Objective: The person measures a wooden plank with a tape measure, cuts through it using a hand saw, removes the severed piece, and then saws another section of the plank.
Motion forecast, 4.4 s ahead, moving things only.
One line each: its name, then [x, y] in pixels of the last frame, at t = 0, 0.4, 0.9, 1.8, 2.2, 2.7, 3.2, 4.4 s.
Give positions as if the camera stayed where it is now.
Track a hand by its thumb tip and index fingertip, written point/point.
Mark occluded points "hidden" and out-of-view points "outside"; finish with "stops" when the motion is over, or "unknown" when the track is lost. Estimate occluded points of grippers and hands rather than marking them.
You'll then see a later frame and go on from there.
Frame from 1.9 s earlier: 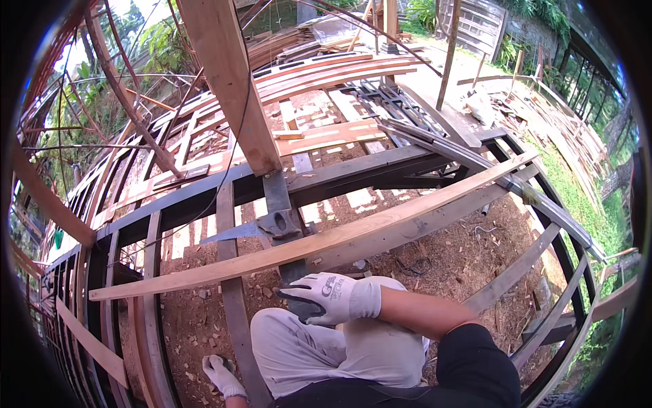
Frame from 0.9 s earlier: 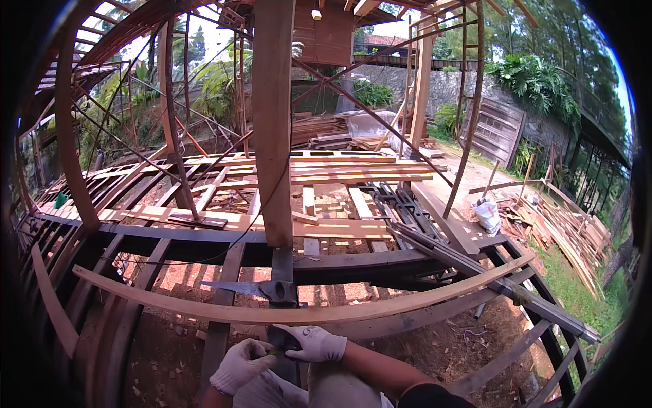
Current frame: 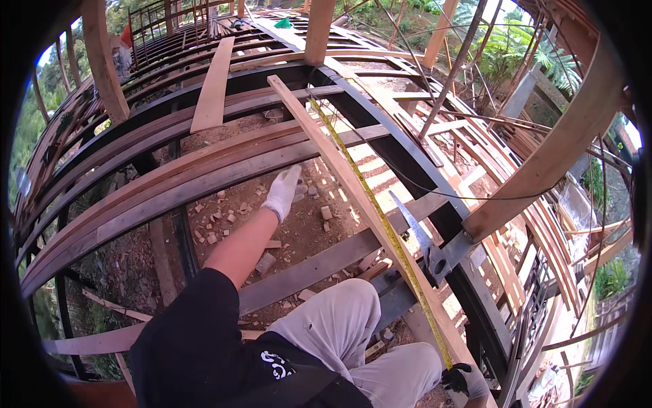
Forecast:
black tape measure with yellow blade: [453, 379] [430, 310] [377, 221] [374, 207] [414, 265] [454, 351] [462, 349] [448, 343]
left hand: [298, 167]/[297, 171] [299, 265]/[289, 269] [300, 265]/[290, 276] [300, 267]/[290, 275] [297, 267]/[286, 273] [296, 258]/[284, 250] [422, 303]/[442, 284] [377, 276]/[392, 262]
right hand: [451, 372]/[457, 360] [427, 299]/[422, 303] [369, 211]/[367, 218] [367, 201]/[368, 205] [411, 259]/[407, 266] [454, 348]/[455, 353] [457, 347]/[459, 351] [445, 342]/[445, 348]

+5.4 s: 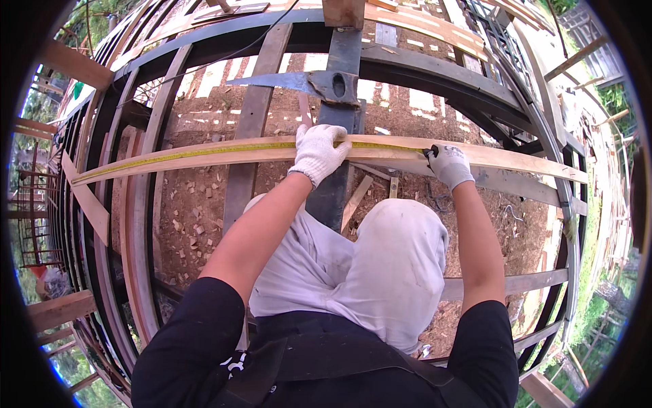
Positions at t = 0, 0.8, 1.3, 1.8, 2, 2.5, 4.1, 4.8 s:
black tape measure with yellow blade: [431, 153] [431, 161] [354, 174] [356, 165] [359, 167] [359, 179] [365, 181] [365, 181]
hand saw: [303, 83] [303, 83] [303, 83] [333, 84] [418, 74] [379, 300] [369, 278] [367, 277]
right hand: [427, 152]/[434, 154] [422, 164]/[435, 136] [361, 105]/[373, 91] [379, 90]/[382, 80] [454, 91]/[454, 79] [441, 390]/[487, 343] [371, 334]/[396, 315] [363, 332]/[390, 314]

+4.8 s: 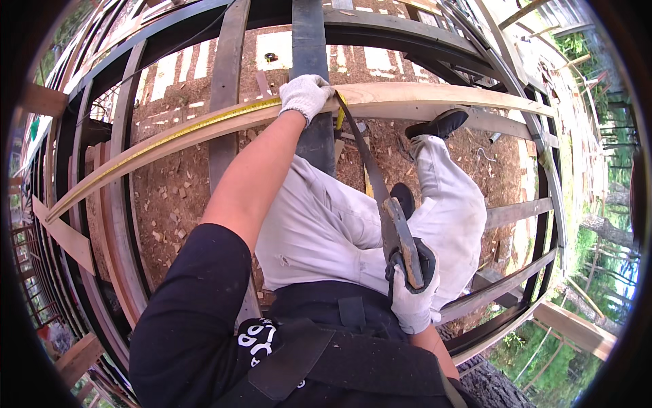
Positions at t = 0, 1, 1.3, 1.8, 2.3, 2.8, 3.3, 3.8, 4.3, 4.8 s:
black tape measure with yellow blade: [349, 130] [344, 129] [344, 135] [331, 178] [311, 240] [291, 226] [276, 219] [279, 219] [299, 210] [235, 67]
hand saw: [387, 204] [479, 204] [452, 178] [403, 157] [374, 164] [352, 183] [347, 183] [364, 164] [386, 150] [387, 136]
left hand: [331, 91]/[323, 90] [331, 92]/[325, 88] [339, 99]/[338, 84] [374, 121]/[419, 57] [240, 215]/[257, 186] [261, 217]/[259, 211] [273, 235]/[264, 209] [279, 239]/[273, 195] [292, 219]/[294, 186] [245, 73]/[231, 71]
right hand: [393, 269]/[415, 242] [467, 279]/[487, 262] [460, 241]/[474, 223] [406, 195]/[416, 162] [352, 229]/[360, 188] [348, 232]/[350, 195] [354, 224]/[350, 195] [360, 221]/[358, 196] [376, 206]/[374, 187] [380, 204]/[381, 185]

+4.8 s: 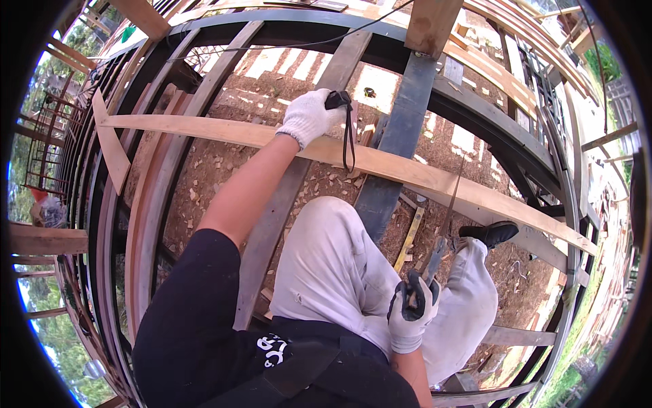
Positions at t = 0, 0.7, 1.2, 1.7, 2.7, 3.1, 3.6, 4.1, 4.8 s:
black tape measure with yellow blade: [336, 100] [329, 85] stops
hand saw: [440, 243] [446, 237] [446, 237] [443, 219] [439, 221] [438, 221] [439, 217] [439, 220] [442, 181]
long light wooden plank: [377, 163] [388, 164] [404, 164] [429, 170] [447, 172] stops
left hand: [343, 111]/[331, 102] [360, 159]/[358, 124] [375, 176]/[377, 148] [419, 161]/[414, 153] [434, 159]/[415, 161] stops
right hand: [404, 292]/[414, 277] [416, 292]/[433, 273] [424, 289]/[453, 267] [431, 267]/[457, 245] [423, 268]/[448, 249] [424, 267]/[446, 248] [424, 263]/[448, 245] [421, 268]/[448, 249] [428, 217]/[449, 203]

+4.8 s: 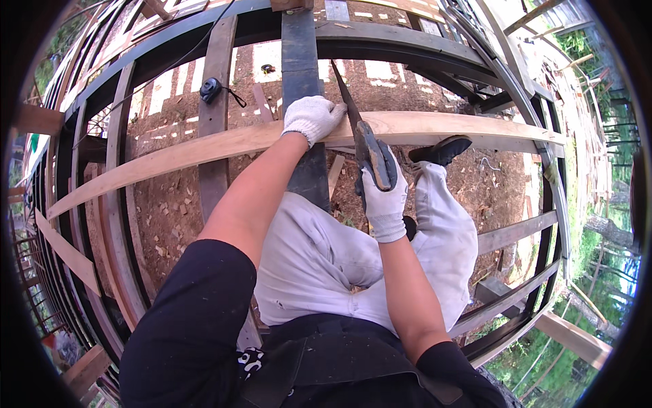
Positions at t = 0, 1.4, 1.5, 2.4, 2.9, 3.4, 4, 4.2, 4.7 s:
hand saw: [361, 128] [365, 149] [362, 140] [362, 137] [355, 117] [355, 112] [365, 152] [376, 177] [369, 162]
left hand: [344, 105]/[329, 117] [306, 151]/[293, 120] stops
right hand: [362, 170]/[379, 146] [370, 211]/[383, 185] [368, 192]/[381, 166] [367, 189]/[382, 162] [357, 170]/[375, 144] [359, 158]/[374, 135] [374, 201]/[387, 171] [378, 211]/[391, 183] [377, 206]/[390, 177]

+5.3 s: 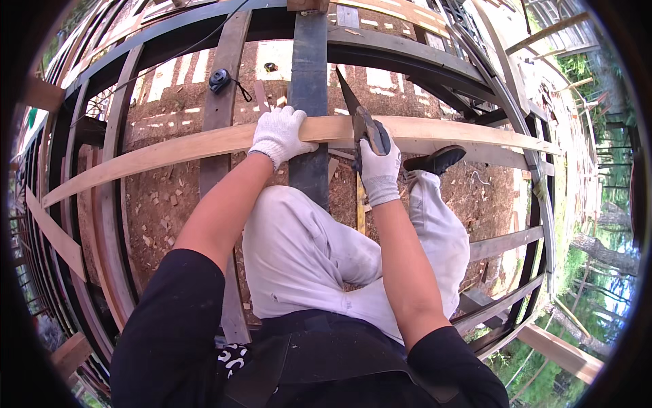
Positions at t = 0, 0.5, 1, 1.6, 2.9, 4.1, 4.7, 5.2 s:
hand saw: [360, 114] [359, 116] [361, 125] [379, 209] [362, 129] [384, 216] [362, 141] [361, 131]
right hand: [362, 161]/[376, 140] [365, 164]/[379, 144] [364, 167]/[379, 148] [379, 238]/[392, 209] [368, 179]/[382, 154] [384, 250]/[398, 220] [368, 185]/[385, 159] [365, 177]/[378, 151]

